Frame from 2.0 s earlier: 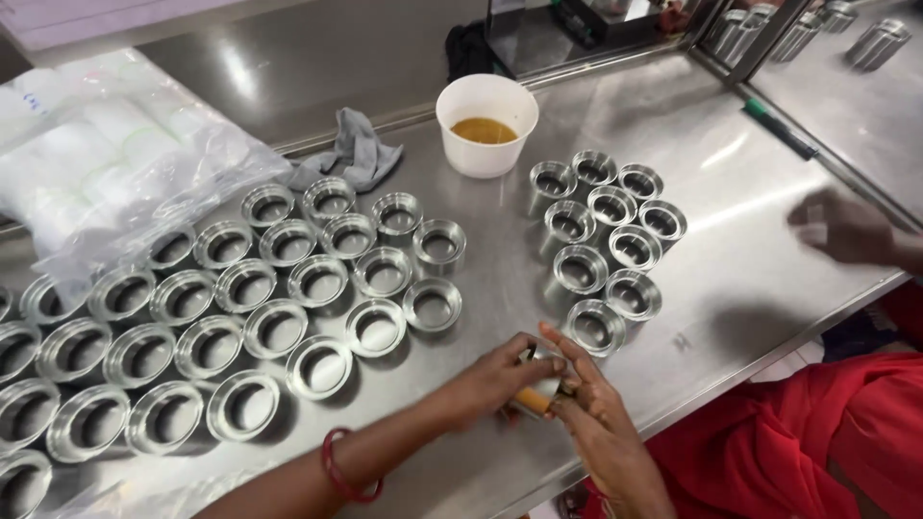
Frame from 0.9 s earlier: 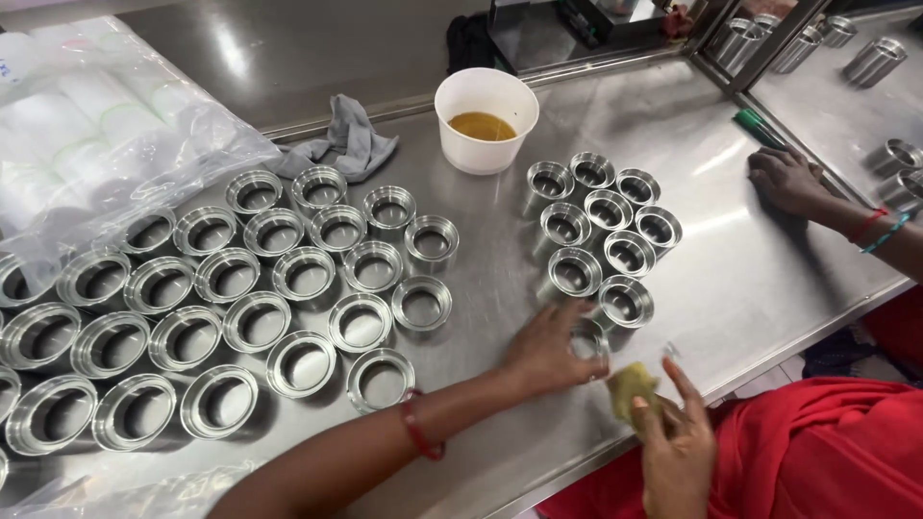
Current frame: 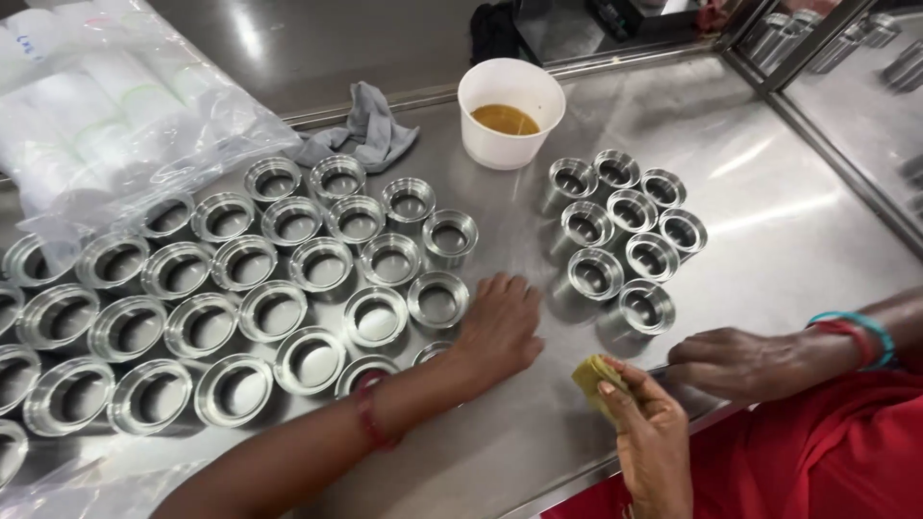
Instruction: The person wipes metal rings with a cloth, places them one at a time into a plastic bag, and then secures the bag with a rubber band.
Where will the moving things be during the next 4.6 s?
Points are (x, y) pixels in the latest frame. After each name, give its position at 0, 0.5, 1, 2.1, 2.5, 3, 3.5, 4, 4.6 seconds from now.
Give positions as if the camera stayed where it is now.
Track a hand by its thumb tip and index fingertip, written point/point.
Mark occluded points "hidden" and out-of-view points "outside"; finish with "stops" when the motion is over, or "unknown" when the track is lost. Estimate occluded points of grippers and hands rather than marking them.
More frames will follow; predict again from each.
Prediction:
yellow wiping cloth: (598, 381) (619, 379) (578, 384) (626, 394) (633, 364) (709, 386) (607, 377) (622, 317) (628, 311)
steel ring: (594, 274) (591, 360) (526, 369) (492, 339) stops
steel ring: (586, 225) (586, 225) (586, 225) (605, 384) (528, 284) (497, 282) stops
steel ring: (645, 308) (645, 308) (645, 308) (645, 308) (645, 308) (654, 318) (642, 376) (512, 226) (463, 192)
steel ring: (571, 179) (571, 179) (571, 179) (571, 179) (571, 179) (571, 179) (571, 179) (571, 179) (590, 258)
left hand: (543, 346)/(531, 303) (608, 349)/(576, 324) (514, 417)/(549, 360) (586, 433)/(611, 359) (522, 321)/(540, 268) (663, 358)/(653, 281) (631, 413)/(639, 343) (519, 252)/(537, 208) (606, 261)/(582, 244)
right hand: (610, 387)/(613, 358) (606, 382)/(620, 332) (595, 384)/(596, 335) (617, 391)/(610, 322) (655, 375)/(661, 331) (716, 381)/(740, 362) (650, 378)/(640, 321) (643, 324)/(650, 283) (637, 320)/(657, 279)

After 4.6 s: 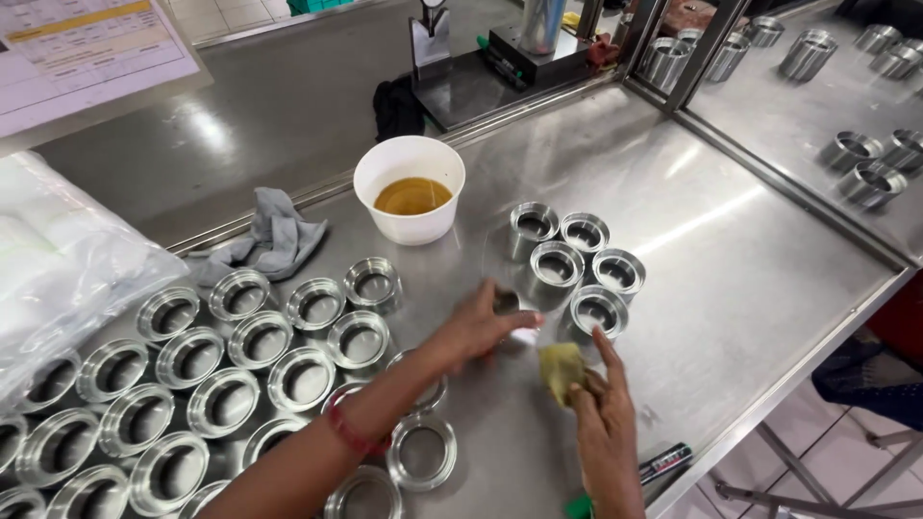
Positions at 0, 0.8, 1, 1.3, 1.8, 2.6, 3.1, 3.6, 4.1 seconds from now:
yellow wiping cloth: (564, 371) (601, 412) (624, 423) (611, 422) (574, 454) (654, 412) (591, 410) (591, 387) (611, 347)
steel ring: (512, 320) (455, 318) (411, 306) stops
steel ring: (555, 265) (555, 265) (555, 265) (549, 287) (543, 451) (487, 409) stops
steel ring: (597, 311) (597, 311) (597, 311) (597, 311) (597, 311) (606, 356) (553, 420) (476, 346) (476, 346)
steel ring: (534, 222) (534, 222) (534, 222) (534, 222) (534, 222) (534, 222) (534, 222) (534, 222) (568, 312)
left hand: (535, 316)/(512, 296) (475, 341)/(460, 288) (510, 291)/(506, 252) (562, 320)/(561, 255) (555, 518)/(566, 436) (626, 376)/(603, 346) (559, 468)/(569, 387) (523, 272)/(508, 245) (597, 295)/(564, 290)
right hand: (573, 381)/(587, 329) (617, 419)/(630, 369) (639, 416)/(637, 382) (635, 422)/(646, 384) (582, 453)/(568, 381) (650, 423)/(668, 371) (601, 422)/(587, 365) (616, 406)/(606, 367) (635, 363)/(652, 310)

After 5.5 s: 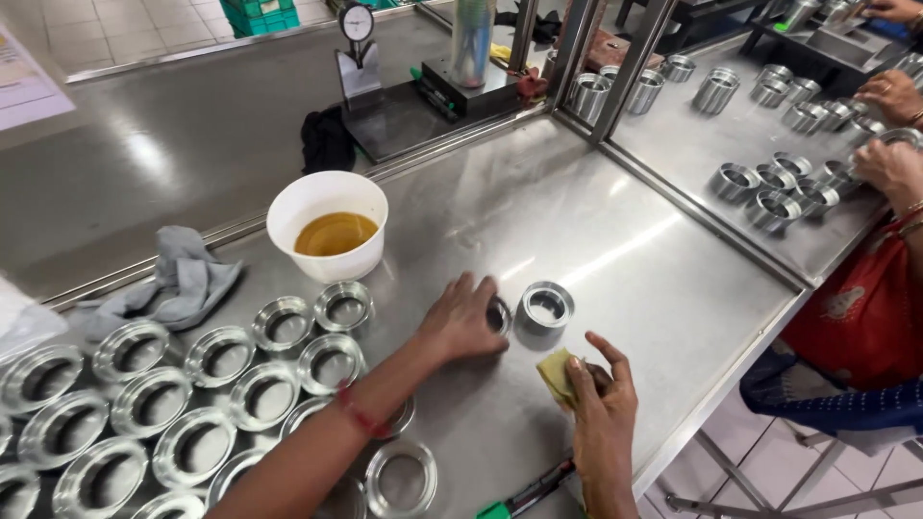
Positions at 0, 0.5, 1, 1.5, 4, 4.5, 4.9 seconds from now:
yellow wiping cloth: (560, 376) (471, 435) (579, 398) (581, 411) (393, 292) stops
grey rag: (173, 285) (173, 285) (173, 285) (173, 285) outside outside outside
steel ring: (490, 314) (494, 429) (395, 338) stops
steel ring: (547, 306) (547, 306) (547, 306) (558, 403) (381, 501) stops
left hand: (503, 345)/(491, 292) (507, 490)/(509, 419) (492, 317)/(481, 282) (583, 388)/(547, 367) outside outside outside
right hand: (573, 364)/(583, 341) (524, 444)/(512, 365) (605, 405)/(614, 360) (589, 416)/(593, 360) outside outside outside

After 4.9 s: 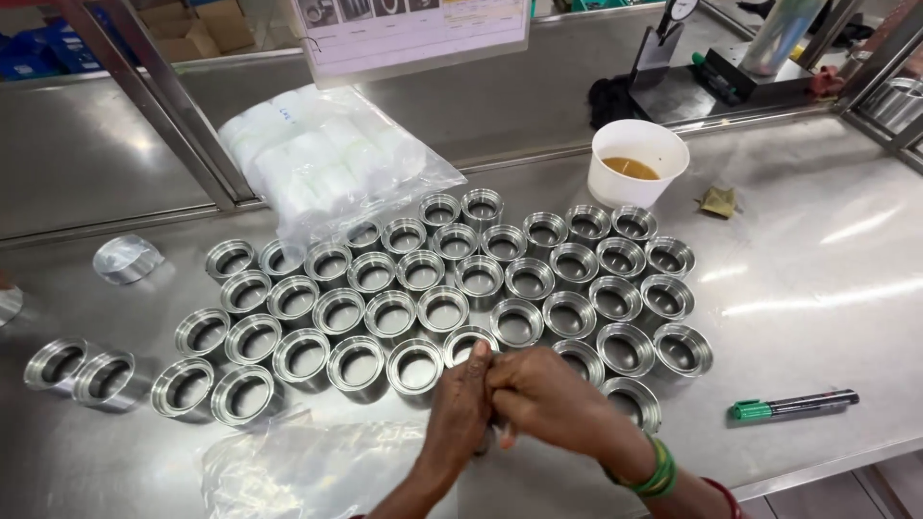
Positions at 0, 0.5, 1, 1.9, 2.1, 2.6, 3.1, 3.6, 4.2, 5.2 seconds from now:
grey rag: (490, 396) (497, 337) (458, 359) (481, 368) (475, 369) (531, 283) (669, 257) (512, 170) stops
steel ring: (630, 404) (630, 404) (630, 404) (630, 404) (630, 404) (630, 404) (630, 404) (630, 404) (669, 412) (474, 480)
small clear plastic bag: (317, 469) (317, 469) (317, 469) (317, 469) (317, 469) (317, 469) (317, 469) (341, 457) (344, 488) (302, 495)
left hand: (480, 348)/(507, 382) (435, 326)/(481, 327) (419, 343)/(457, 375) (452, 345)/(483, 347) (434, 337)/(470, 321) (438, 391)/(468, 395) (441, 476)/(431, 487) (443, 484)/(432, 472) (453, 507)/(445, 490) (415, 486)/(405, 491)
right hand: (499, 400)/(495, 412) (540, 341)/(466, 294) (530, 375)/(483, 306) (489, 332)/(443, 328) (424, 378)/(408, 325) (502, 270)/(496, 259) (676, 190)/(647, 232) (572, 105)/(577, 89) (626, 415)/(686, 376) (452, 459)/(477, 427)

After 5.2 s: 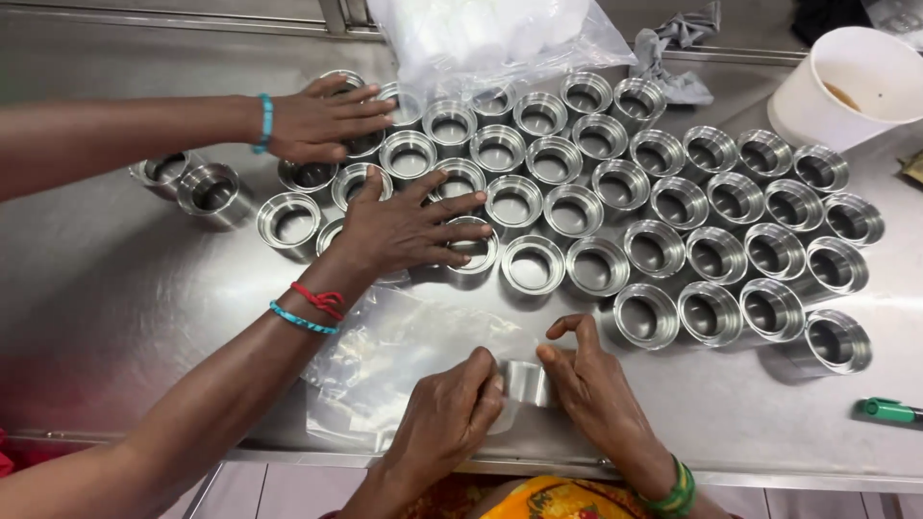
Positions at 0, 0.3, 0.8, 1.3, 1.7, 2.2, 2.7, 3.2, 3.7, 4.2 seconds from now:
steel ring: (525, 383) (440, 351) (507, 350) (491, 326) (394, 240) stops
steel ring: (532, 265) (532, 265) (532, 265) (532, 265) (532, 265) (570, 382) (496, 356) (497, 358) (512, 334) (386, 217)
small clear plastic bag: (433, 368) (440, 343) (516, 367) (489, 329) (394, 244) stops
small clear plastic bag: hidden hidden (373, 365) (373, 365) (400, 366) (409, 355) (442, 352) (523, 352) (503, 341) (382, 221)
small clear plastic bag: hidden hidden hidden hidden hidden hidden hidden (370, 356) (370, 356) (399, 358)
left hand: (499, 380)/(487, 381) (531, 365)/(521, 361) (502, 372)/(493, 344) (539, 435)/(517, 393) (516, 400)/(507, 375) (502, 379)/(493, 374) (463, 357)/(459, 367) (499, 383)/(491, 340) (532, 384)/(494, 337) (477, 431)/(471, 386)
right hand: (531, 364)/(557, 340) (507, 389)/(525, 322) (534, 394)/(523, 392) (476, 309)/(505, 264) (418, 247)/(424, 216) (545, 430)/(535, 355) (497, 352)/(515, 315) (517, 372)/(509, 335) (500, 379)/(509, 328) (408, 202)/(417, 196)

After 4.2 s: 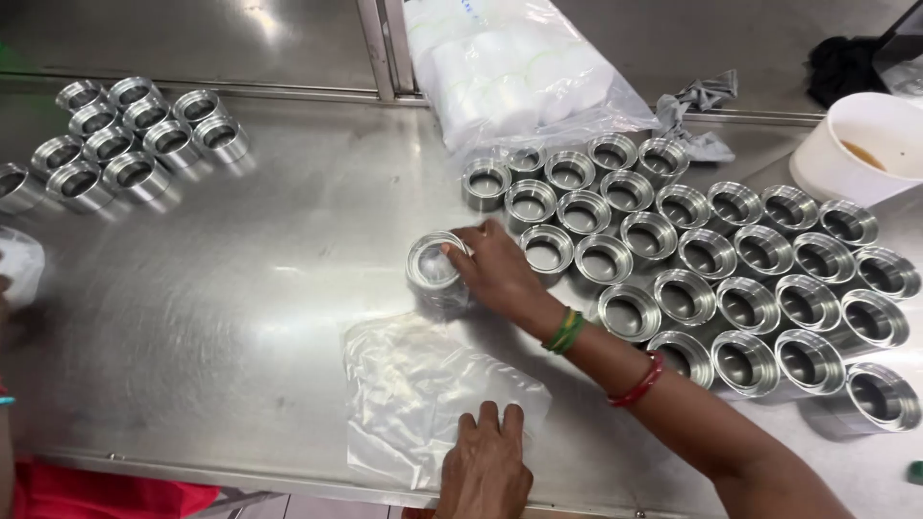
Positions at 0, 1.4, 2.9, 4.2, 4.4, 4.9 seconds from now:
steel ring: (545, 249) (516, 401) (514, 349) (512, 290) stops
steel ring: (629, 313) (629, 313) (629, 313) (604, 358) (609, 384) (563, 438)
small clear plastic bag: (440, 396) (442, 396) (513, 353) (512, 296) stops
small clear plastic bag: hidden (386, 387) (403, 381) (486, 389) (466, 401) (477, 413)
left hand: (515, 472)/(508, 426) (501, 383)/(487, 397) (441, 478)/(424, 433) (534, 464)/(533, 456) (542, 433)/(527, 435) (525, 419)/(518, 435)
right hand: (452, 248)/(458, 243) (519, 397)/(531, 357) (514, 333)/(516, 315) (576, 412)/(566, 345) (584, 423)/(585, 343) (558, 409)/(574, 386)

